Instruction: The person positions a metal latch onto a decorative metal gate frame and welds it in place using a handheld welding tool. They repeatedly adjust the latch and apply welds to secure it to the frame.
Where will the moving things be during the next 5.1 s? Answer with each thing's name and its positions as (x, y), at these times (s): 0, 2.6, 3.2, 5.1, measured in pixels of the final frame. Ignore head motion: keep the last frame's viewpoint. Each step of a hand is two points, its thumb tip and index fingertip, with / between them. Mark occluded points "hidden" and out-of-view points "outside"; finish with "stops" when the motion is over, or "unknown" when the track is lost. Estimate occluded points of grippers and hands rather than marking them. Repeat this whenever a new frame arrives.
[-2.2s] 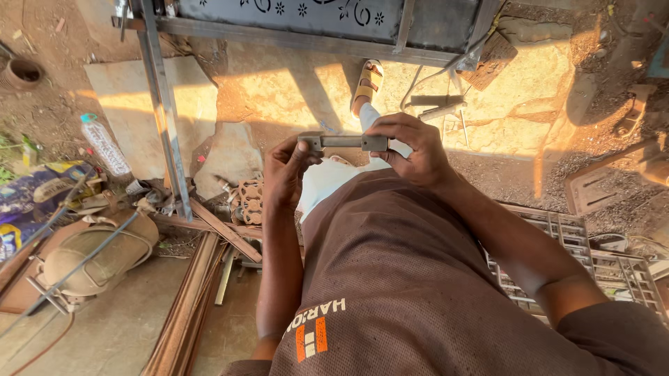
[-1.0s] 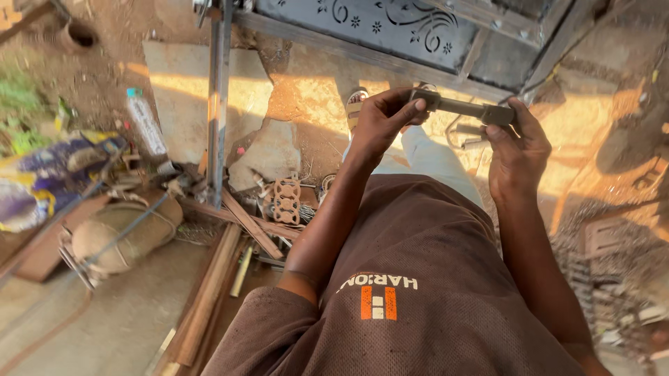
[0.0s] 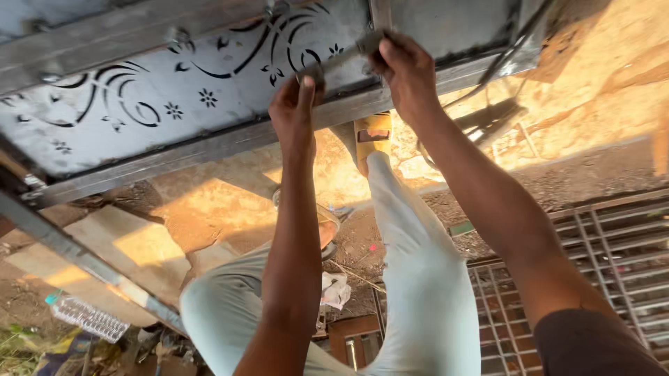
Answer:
metal sliding latch: (341, 60) (325, 28) (344, 21) (326, 30)
left hand: (310, 79)/(311, 72) (318, 38)/(317, 31) (317, 35)/(319, 32) (318, 38)/(323, 38)
right hand: (392, 49)/(386, 38) (394, 21)/(398, 25) (396, 20)/(399, 24) (399, 27)/(405, 29)

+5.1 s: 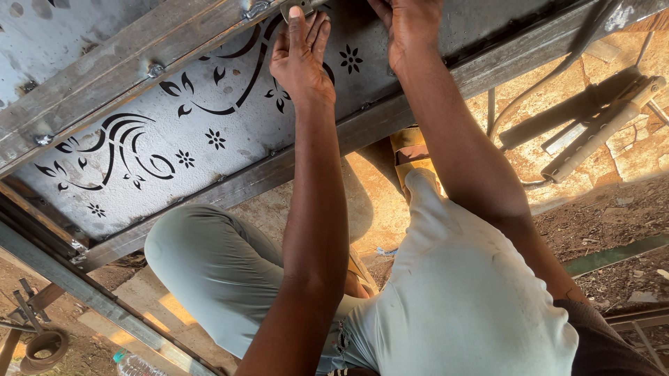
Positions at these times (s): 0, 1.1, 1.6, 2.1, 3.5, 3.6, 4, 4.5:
metal sliding latch: (305, 4) outside outside outside outside outside outside outside
welding electrode holder with cable: (606, 129) (606, 129) (645, 102) (664, 179) (626, 18) (630, 9) outside outside
right hand: outside (485, 71)/(491, 55) (601, 119)/(613, 128) (611, 195)/(627, 179) (518, 59)/(613, 24) (526, 42)/(616, 12) (538, 32)/(623, 1) (533, 40)/(606, 10)

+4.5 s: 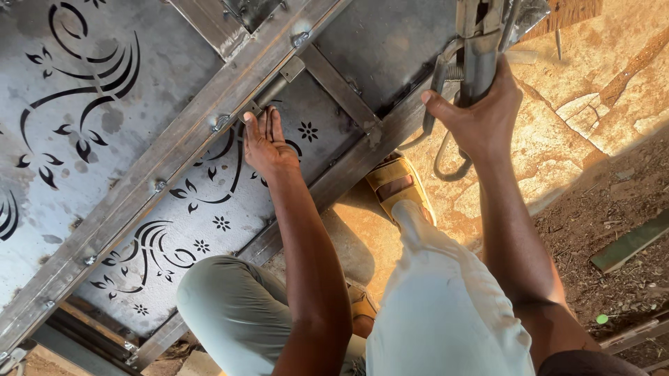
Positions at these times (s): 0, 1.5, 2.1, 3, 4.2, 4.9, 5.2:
metal sliding latch: (272, 90) (267, 91) (269, 94) (268, 98) (268, 118) stops
welding electrode holder with cable: (478, 52) (514, 52) (483, 31) (506, 47) outside outside outside
left hand: (244, 113)/(253, 111) (240, 116)/(249, 114) (241, 118)/(250, 117) (241, 120)/(249, 119) (240, 139)/(247, 138) stops
right hand: (427, 90)/(472, 57) (455, 105)/(495, 76) (421, 92)/(476, 48) (469, 67)/(476, 70) outside outside outside

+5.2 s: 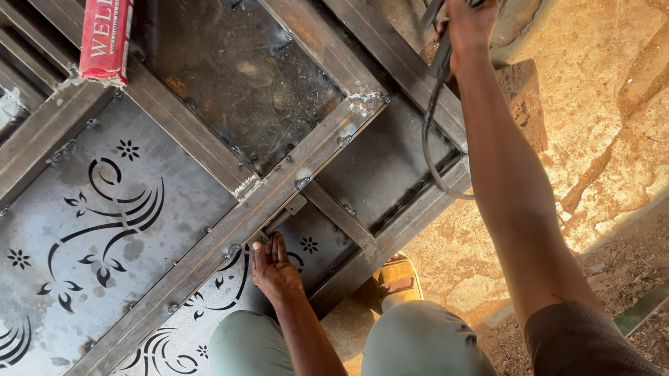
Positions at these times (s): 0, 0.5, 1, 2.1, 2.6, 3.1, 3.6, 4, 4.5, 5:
welding electrode holder with cable: (452, 26) (424, 16) hidden (437, 20) (434, 22) (431, 25) (428, 27) (462, 21) (451, 6) (455, 9)
right hand: outside/(453, 5) outside unknown

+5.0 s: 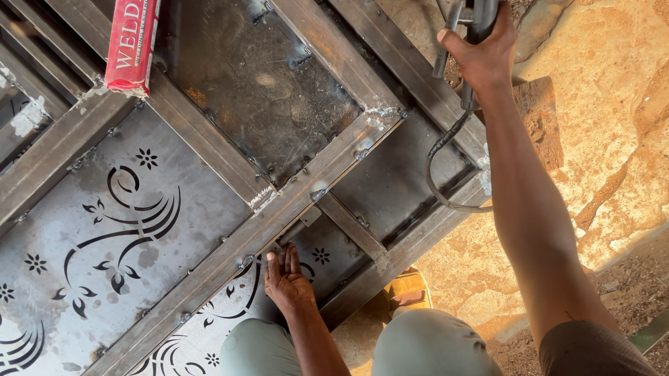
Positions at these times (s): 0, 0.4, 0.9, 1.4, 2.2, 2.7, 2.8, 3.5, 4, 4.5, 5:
metal sliding latch: (292, 232) (293, 230) (296, 230) (296, 232) (294, 228) (294, 228) (295, 228) (294, 229) (296, 229) (293, 231) (294, 200)
welding electrode holder with cable: (480, 21) (478, 16) (464, 44) (461, 46) (459, 1) (468, 12) (466, 13) (463, 9) (452, 8) (523, 91) (478, 244)
left hand: (268, 255)/(274, 250) (268, 254)/(274, 247) (271, 252)/(276, 246) (271, 253)/(276, 247) (270, 253)/(274, 245) (271, 251)/(275, 245) (272, 251)/(275, 245) (272, 253)/(276, 246) (274, 253)/(276, 247) (272, 257)/(275, 250) (271, 228)/(275, 220)
right hand: (446, 36)/outside (449, 16)/outside outside/(467, 9) outside/(459, 4) outside (438, 8)/outside (438, 10)/(466, 0) (437, 10)/(463, 1) (429, 8)/(449, 7) (489, 127)/(517, 82) (445, 286)/(465, 240)

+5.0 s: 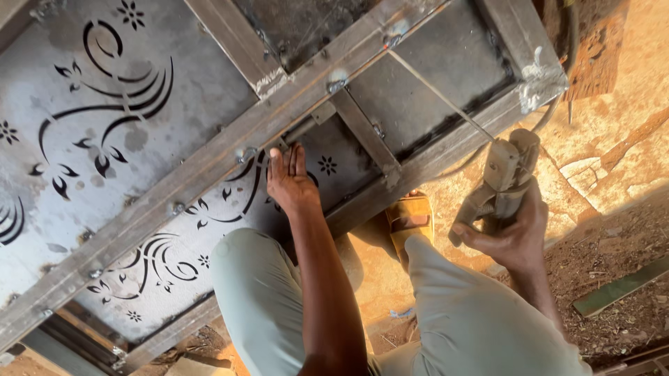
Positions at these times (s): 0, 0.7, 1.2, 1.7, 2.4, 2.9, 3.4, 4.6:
metal sliding latch: (301, 128) (308, 106) (310, 106) (313, 104) (314, 104) (315, 104) (314, 105) (323, 108)
welding electrode holder with cable: (505, 183) (471, 195) (464, 178) (456, 163) (473, 151) (469, 151) (477, 149) (482, 124)
left hand: (273, 153)/(277, 149) (280, 130)/(286, 125) (284, 129)/(289, 126) (287, 127)/(293, 122) unknown
right hand: (458, 224)/(490, 178) (433, 228)/(462, 188) (430, 218)/(454, 177) (427, 203)/(448, 161) (454, 183)/(464, 149) (451, 181)/(458, 149) (459, 178)/(462, 149) (445, 170)/(490, 131)

